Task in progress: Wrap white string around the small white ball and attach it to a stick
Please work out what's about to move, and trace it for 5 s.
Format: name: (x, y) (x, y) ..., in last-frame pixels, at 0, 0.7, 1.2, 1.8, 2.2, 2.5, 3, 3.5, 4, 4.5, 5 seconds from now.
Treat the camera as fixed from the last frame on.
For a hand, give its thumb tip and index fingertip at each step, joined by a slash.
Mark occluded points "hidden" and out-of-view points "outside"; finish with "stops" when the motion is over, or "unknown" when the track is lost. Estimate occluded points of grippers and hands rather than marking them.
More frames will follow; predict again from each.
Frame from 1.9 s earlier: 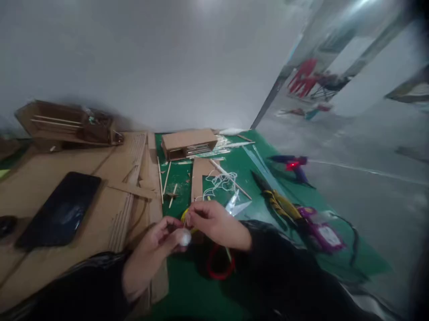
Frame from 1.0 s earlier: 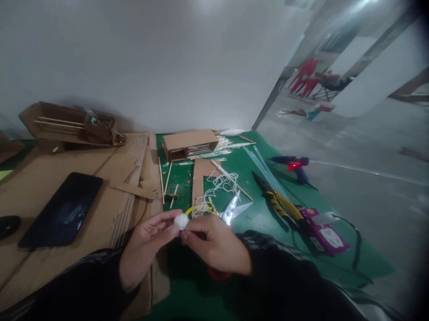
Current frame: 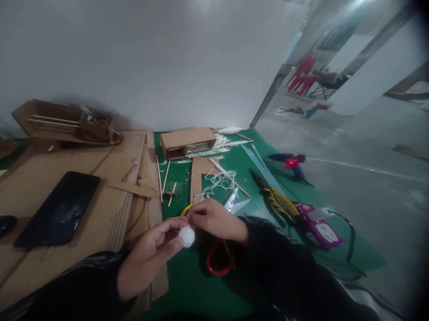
small white string-wrapped ball: (187, 236) (185, 232) (181, 226) (188, 241) (190, 244) (182, 228) (184, 235) (186, 237) (181, 226) (186, 238) (187, 240)
left hand: (183, 238)/(189, 228) (186, 231)/(189, 226) (175, 224)/(182, 216) (185, 240)/(191, 232) (190, 242)/(191, 235) (179, 224)/(185, 221) (181, 229)/(189, 226) (187, 233)/(188, 228) (179, 219)/(182, 218) (185, 232)/(188, 230) (187, 232)/(189, 231)
right hand: (190, 217)/(189, 227) (194, 236)/(189, 249) (189, 234)/(185, 245) (191, 225)/(192, 235) (190, 224)/(195, 235) (191, 242)/(194, 254) (190, 224)/(193, 236) (188, 218)/(193, 230) (189, 240)/(189, 255) (190, 219)/(190, 231) (188, 224)/(191, 235)

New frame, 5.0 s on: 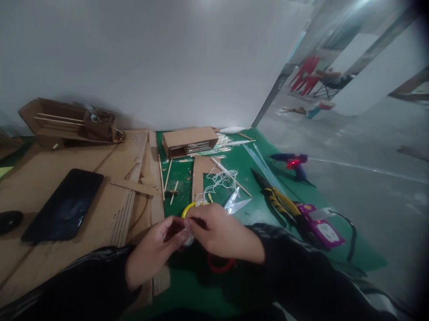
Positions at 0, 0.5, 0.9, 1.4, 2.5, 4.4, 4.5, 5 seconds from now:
small white string-wrapped ball: (188, 237) (184, 226) (189, 236) (187, 237) (185, 232) (180, 225) (180, 225) (182, 235)
left hand: (189, 230)/(190, 229) (180, 221)/(186, 215) (187, 233)/(192, 227) (190, 232)/(188, 229) (184, 225)/(190, 225) (178, 217)/(185, 218) (177, 217)/(185, 217) (178, 225)/(187, 225)
right hand: (190, 222)/(193, 233) (190, 241)/(199, 257) (194, 225)/(197, 236) (191, 221)/(196, 230) (191, 231)/(191, 240) (230, 240)/(214, 214) (210, 235)/(193, 207) (191, 222)/(194, 233)

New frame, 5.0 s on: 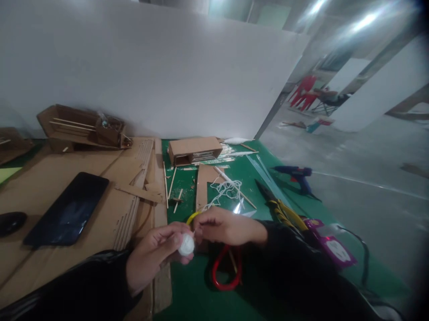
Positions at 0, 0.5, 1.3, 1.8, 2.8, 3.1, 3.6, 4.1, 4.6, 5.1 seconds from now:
small white string-wrapped ball: (186, 245) (189, 245) (185, 236) (189, 247) (182, 234) (181, 234) (186, 227) (184, 230) (191, 246) (197, 261)
left hand: (183, 234)/(192, 235) (192, 232)/(190, 237) (183, 224)/(187, 229) (190, 237)/(187, 242) (180, 222)/(177, 228) (180, 221)/(176, 227) (184, 232)/(187, 216) (179, 231)/(185, 219) (185, 247)/(194, 232) (196, 260)/(199, 251)
right hand: (196, 232)/(199, 244) (191, 220)/(193, 232) (192, 245)/(192, 260) (196, 223)/(194, 233) (187, 251)/(193, 266) (182, 244)/(191, 259) (186, 235)/(193, 245) (181, 243)/(192, 254) (194, 229)/(192, 238) (199, 227)/(196, 237)

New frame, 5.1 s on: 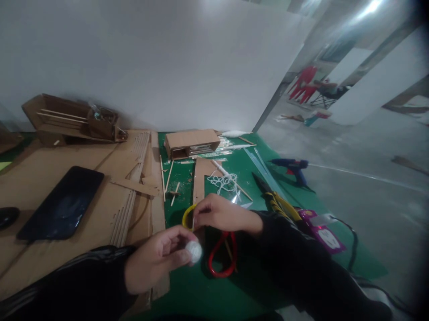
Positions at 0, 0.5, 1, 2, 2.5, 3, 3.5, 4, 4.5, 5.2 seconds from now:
small white string-wrapped ball: (194, 251) (193, 246) (187, 233) (194, 253) (191, 240) (188, 235) (194, 253) (187, 234) (186, 232) (184, 232)
loose white string: (223, 183) (223, 183) (219, 191) (220, 189) (219, 193) (214, 201) (216, 192) (216, 201) (216, 198) (216, 195)
left hand: (192, 250)/(196, 242) (191, 246)/(191, 226) (186, 229)/(191, 226) (191, 251)/(198, 242) (189, 238)/(191, 231) (185, 231)/(190, 225) (191, 250)/(197, 243) (188, 230)/(193, 226) (183, 227)/(190, 220) (187, 228)/(190, 221)
right hand: (196, 219)/(194, 229) (200, 205)/(202, 217) (199, 236)/(197, 249) (196, 221)/(195, 232) (200, 234)/(201, 251) (196, 243)/(193, 256) (196, 217)/(194, 228) (199, 258)/(203, 267) (196, 234)/(198, 247) (194, 229)/(200, 244)

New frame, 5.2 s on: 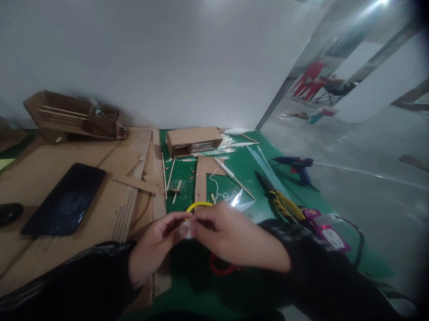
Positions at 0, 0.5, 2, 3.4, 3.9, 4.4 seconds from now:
small white string-wrapped ball: (186, 230) (185, 224) (182, 224) (190, 239) (184, 225) (182, 223)
left hand: (189, 226)/(192, 218) (183, 220)/(184, 213) (184, 222)/(185, 215) (191, 243)/(190, 230) (187, 225)/(184, 223) (183, 226)/(181, 213)
right hand: (196, 227)/(202, 241) (192, 231)/(198, 246) (188, 238)/(189, 253) (201, 217)/(202, 228) (192, 238)/(191, 252) (188, 235)/(188, 248)

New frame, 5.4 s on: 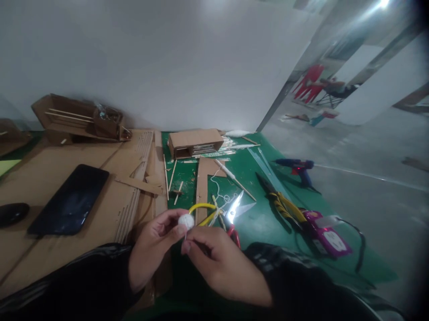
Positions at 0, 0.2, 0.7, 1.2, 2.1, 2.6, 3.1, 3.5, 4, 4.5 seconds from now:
small white string-wrapped ball: (186, 223) (186, 222) (189, 229) (187, 224) (188, 231) (185, 224) (190, 233) (185, 224) (186, 227) (187, 228)
loose white string: (220, 200) (219, 198) (217, 187) (219, 199) (219, 193) (219, 199) (219, 193) (219, 199) stops
left hand: (184, 223)/(187, 211) (183, 224)/(186, 212) (191, 230)/(192, 221) (185, 222)/(187, 209) (191, 230)/(193, 222) (184, 224)/(185, 213) (190, 233)/(191, 221) (187, 224)/(190, 214) (184, 225)/(187, 215) (190, 228)/(190, 222)
right hand: (189, 243)/(192, 259) (186, 236)/(188, 252) (201, 206)/(200, 217) (186, 248)/(187, 266) (199, 214)/(197, 225) (184, 241)/(183, 259) (197, 211)/(194, 221) (192, 230)/(190, 244) (191, 224)/(189, 235) (195, 222)/(193, 233)

